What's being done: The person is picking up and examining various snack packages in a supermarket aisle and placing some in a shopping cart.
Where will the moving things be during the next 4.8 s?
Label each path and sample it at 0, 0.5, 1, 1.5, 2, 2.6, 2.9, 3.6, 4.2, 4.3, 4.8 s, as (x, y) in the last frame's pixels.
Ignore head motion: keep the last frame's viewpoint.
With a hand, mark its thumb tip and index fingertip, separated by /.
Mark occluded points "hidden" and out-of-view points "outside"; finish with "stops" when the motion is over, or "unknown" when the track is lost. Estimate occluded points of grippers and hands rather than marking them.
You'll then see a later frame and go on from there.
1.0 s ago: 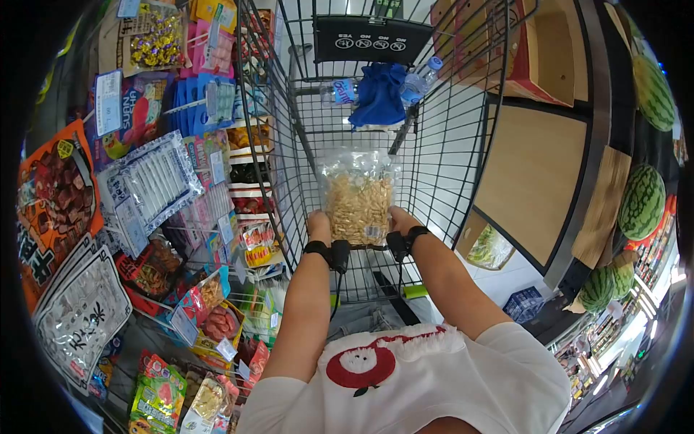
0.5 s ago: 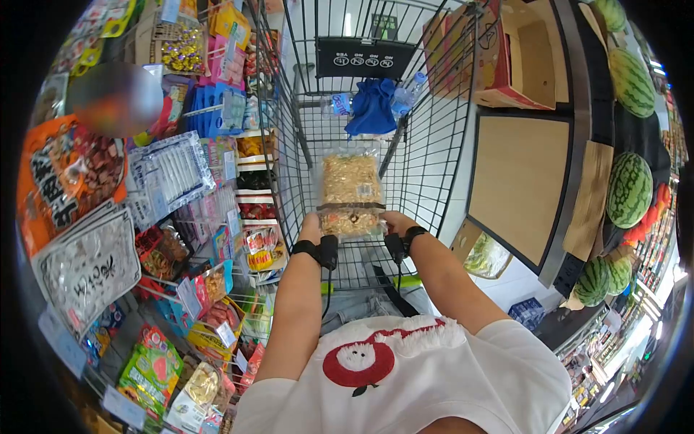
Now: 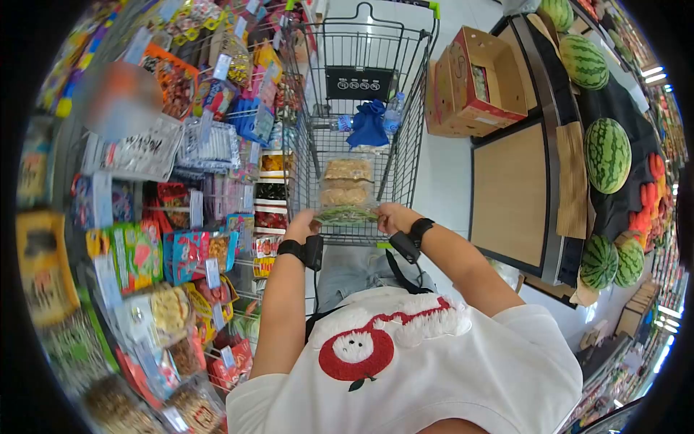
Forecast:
clear bag of striped sunflower seeds with green trim: (347, 215) (336, 279) outside outside outside outside outside outside outside outside outside
left hand: (314, 213)/(317, 215) (288, 319)/(289, 302) outside outside outside outside outside outside outside outside outside
right hand: (375, 211)/(376, 214) (391, 285)/(388, 287) outside/(312, 430) outside outside outside outside outside outside outside outside

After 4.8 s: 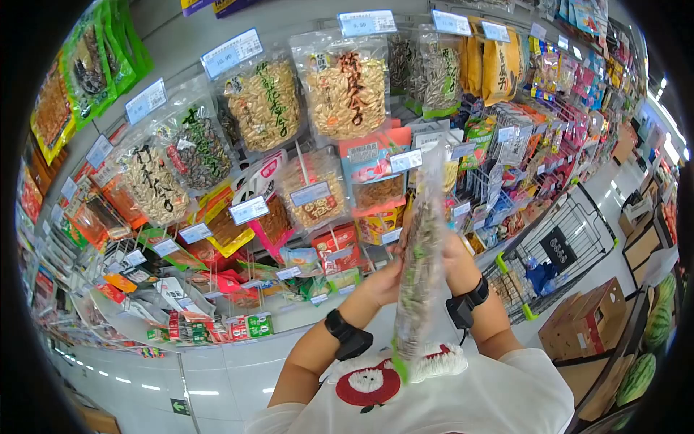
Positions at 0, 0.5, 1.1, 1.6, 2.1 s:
clear bag of striped sunflower seeds with green trim: (421, 260) (329, 211) (430, 225) (463, 199) (455, 185)
left hand: (407, 267)/(430, 261) (317, 256)/(313, 233) (430, 262)/(435, 213) (467, 255)/(461, 198) (461, 212)/(447, 182)
right hand: (427, 238)/(400, 219) (366, 209)/(372, 192) (406, 195)/(385, 194) (446, 206)/(423, 210) (473, 172)/(471, 169)

